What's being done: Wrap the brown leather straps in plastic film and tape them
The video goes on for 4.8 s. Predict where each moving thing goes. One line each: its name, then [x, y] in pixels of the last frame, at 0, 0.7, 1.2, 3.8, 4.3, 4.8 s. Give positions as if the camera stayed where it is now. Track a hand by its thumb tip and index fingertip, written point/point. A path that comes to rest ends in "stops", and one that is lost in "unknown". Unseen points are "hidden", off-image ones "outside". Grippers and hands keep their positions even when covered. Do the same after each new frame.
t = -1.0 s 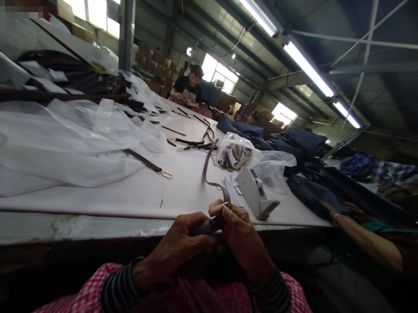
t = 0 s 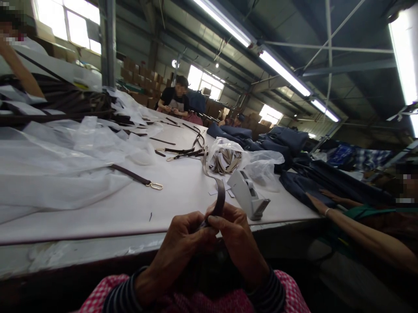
brown leather strap with gold clasps: [219, 200] [229, 193] [218, 171] hidden outside outside
clear plastic film sleeve: [203, 226] [199, 250] [194, 204] hidden [266, 180] [298, 176]
left hand: [219, 227]/[214, 238] [217, 211]/[211, 224] [211, 167]/[207, 180] unknown
right hand: [210, 216]/[209, 215] [227, 194]/[225, 186] [229, 147]/[211, 144] unknown

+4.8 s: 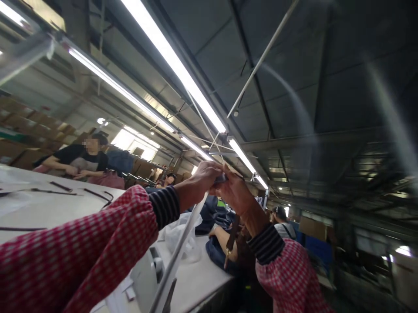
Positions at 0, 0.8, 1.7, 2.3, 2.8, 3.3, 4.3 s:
brown leather strap with gold clasps: [222, 178] [220, 162] [250, 249] [248, 253] [247, 209] [244, 192] [216, 207]
clear plastic film sleeve: [154, 250] [184, 231] [225, 290] outside [235, 280] [216, 274] [209, 250]
right hand: [224, 164]/[211, 167] [221, 151]/[207, 159] [253, 264]/[227, 276] [259, 246]/[260, 250] [252, 201]/[251, 198] [261, 179]/[264, 177] [228, 168]/[221, 154]

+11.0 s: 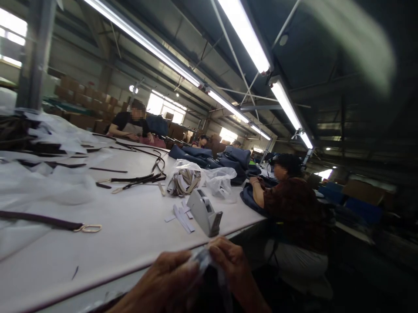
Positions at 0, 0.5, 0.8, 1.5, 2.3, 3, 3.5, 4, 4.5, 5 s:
brown leather strap with gold clasps: [206, 261] [193, 205] [186, 214] [170, 235] [142, 214] [123, 245] [127, 237] [132, 234] stops
clear plastic film sleeve: [203, 261] [192, 215] [185, 225] [172, 235] [144, 214] [123, 245] [127, 237] [133, 236] [131, 235] [131, 233]
left hand: [202, 249]/[200, 283] [198, 168]/[204, 177] [207, 174]/[208, 179] [163, 246]/[152, 253] [137, 195]/[144, 206] [116, 253]/[126, 243] [116, 244]/[132, 233] [129, 241]/[123, 244] [125, 244]/[123, 246] [132, 243]/[130, 243]
right hand: [210, 249]/[208, 263] [186, 231]/[176, 235] [185, 228]/[174, 229] [186, 225]/[187, 227] [150, 210]/[148, 207] [123, 260]/[122, 241] [131, 240]/[126, 239] [146, 244]/[149, 250] [132, 244]/[132, 234] [129, 245]/[130, 238]

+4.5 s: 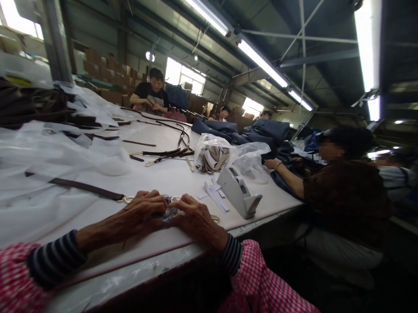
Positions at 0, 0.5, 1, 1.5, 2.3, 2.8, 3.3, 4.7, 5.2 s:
brown leather strap with gold clasps: [169, 211] [168, 208] [172, 213] [156, 202] [154, 202] [153, 202] [157, 207] [160, 211] [156, 210]
clear plastic film sleeve: [169, 211] [168, 208] [178, 215] [157, 200] [156, 200] [154, 200] [158, 205] [160, 211] [156, 210]
white paper strip: [215, 196] [215, 196] [215, 196] [213, 192] [214, 195] [201, 204] [169, 199] hidden hidden
left hand: [165, 220]/[163, 221] [171, 218]/[168, 217] [166, 217]/[164, 216] [157, 192]/[155, 204] [154, 192]/[154, 201] [152, 192]/[157, 198] unknown
right hand: [171, 220]/[169, 209] [168, 220]/[168, 213] [222, 199]/[222, 203] [217, 199]/[222, 201] [222, 197]/[219, 193] [206, 203]/[203, 208] [177, 209]/[170, 214] [163, 219]/[165, 206] [160, 218]/[162, 217]

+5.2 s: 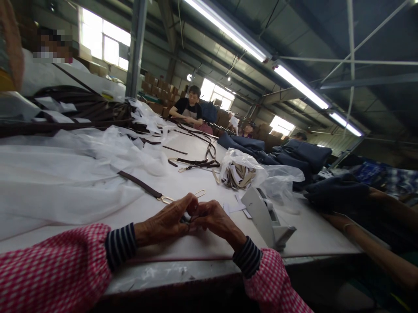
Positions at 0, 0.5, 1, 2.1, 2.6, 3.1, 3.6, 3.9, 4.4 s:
brown leather strap with gold clasps: [189, 216] [197, 208] [196, 207] [187, 212] [196, 211] [198, 211] [196, 205] [195, 204] [192, 197]
clear plastic film sleeve: [189, 216] [197, 208] [196, 207] [187, 212] [197, 211] [199, 211] [197, 206] [196, 204] [193, 197]
white paper strip: hidden hidden hidden [195, 202] [197, 215] [198, 216] [195, 210] [195, 209] [194, 202]
left hand: [195, 227]/[197, 211] [198, 228]/[199, 229] [192, 228]/[197, 224] [195, 207]/[191, 215] [197, 216]/[191, 219] [197, 219]/[194, 219] [194, 214]/[192, 213] [195, 212]/[191, 213] [193, 206]/[190, 209]
right hand: [192, 224]/[193, 224] [196, 224]/[195, 228] [196, 222]/[195, 226] [203, 210]/[192, 206] [279, 214]/[275, 210] [291, 222]/[291, 226] [296, 234]/[297, 239] [297, 246]/[305, 259] [204, 209]/[206, 220]

